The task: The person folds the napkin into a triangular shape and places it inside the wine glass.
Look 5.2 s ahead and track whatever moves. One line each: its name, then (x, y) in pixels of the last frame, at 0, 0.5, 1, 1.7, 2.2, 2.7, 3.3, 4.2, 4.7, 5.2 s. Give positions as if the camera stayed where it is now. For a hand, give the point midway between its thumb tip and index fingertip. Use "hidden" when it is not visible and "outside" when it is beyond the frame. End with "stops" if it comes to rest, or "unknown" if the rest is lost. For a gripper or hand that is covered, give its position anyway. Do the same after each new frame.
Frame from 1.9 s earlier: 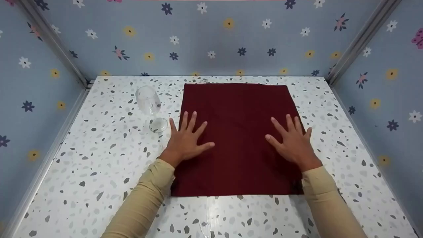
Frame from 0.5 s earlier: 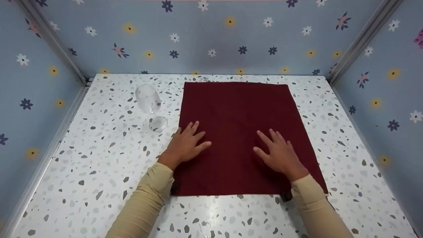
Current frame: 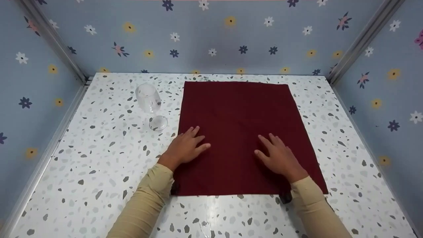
left hand: (202, 138) (201, 140) (200, 142) (200, 144) (198, 144) (198, 144) (198, 144) (198, 150) stops
right hand: (253, 141) (255, 147) (258, 149) unknown

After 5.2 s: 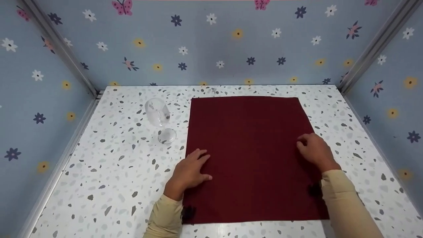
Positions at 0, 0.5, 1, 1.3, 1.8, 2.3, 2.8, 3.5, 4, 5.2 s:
right hand: (293, 138) (291, 128) (293, 120) (295, 115) (294, 115) (293, 114) (289, 108) (290, 101) (288, 99) (279, 104)

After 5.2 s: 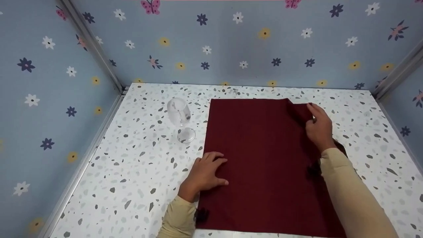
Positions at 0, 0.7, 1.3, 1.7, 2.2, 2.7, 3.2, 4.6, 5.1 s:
dark red cloth napkin: (272, 160) (271, 163) (274, 166) (274, 167) (273, 169) (272, 170) (265, 173) (264, 180) (266, 180)
right hand: (305, 109) (295, 115) (284, 120) (281, 122) (277, 128) (269, 130) (261, 139) (247, 155) (245, 156)

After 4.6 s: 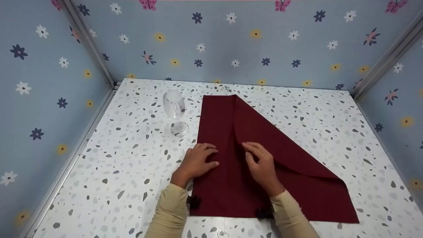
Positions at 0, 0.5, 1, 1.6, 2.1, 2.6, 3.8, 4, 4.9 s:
left hand: (214, 153) (214, 152) (212, 151) (210, 148) (204, 148) stops
right hand: (240, 145) (237, 145) (234, 148) (230, 152) (229, 154) (223, 161) (216, 173) (214, 174) (208, 180)

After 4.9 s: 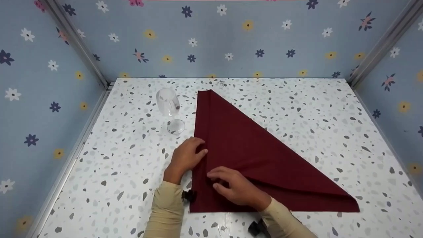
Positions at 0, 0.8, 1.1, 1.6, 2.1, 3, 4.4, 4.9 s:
right hand: (206, 177) (203, 185) (202, 188) (198, 194) (195, 198) (192, 204) (193, 209) (200, 197)

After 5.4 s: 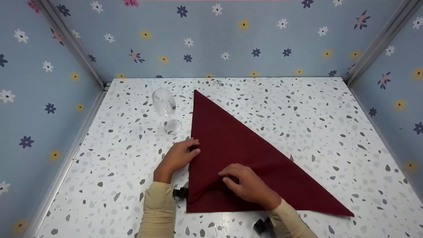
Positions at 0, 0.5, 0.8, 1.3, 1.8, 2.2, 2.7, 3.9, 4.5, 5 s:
dark red cloth napkin: (244, 168) (244, 168) (244, 168) (244, 168) (244, 168) (244, 167) (244, 167) (249, 157) (251, 151) (251, 151)
left hand: (194, 143) (195, 143) (195, 143) (195, 143) (195, 144) (196, 144) (196, 143) (201, 145) stops
right hand: (216, 174) (229, 163) (232, 164) (242, 160) (245, 160) (246, 158) (246, 161) (254, 146) (259, 142) (263, 145)

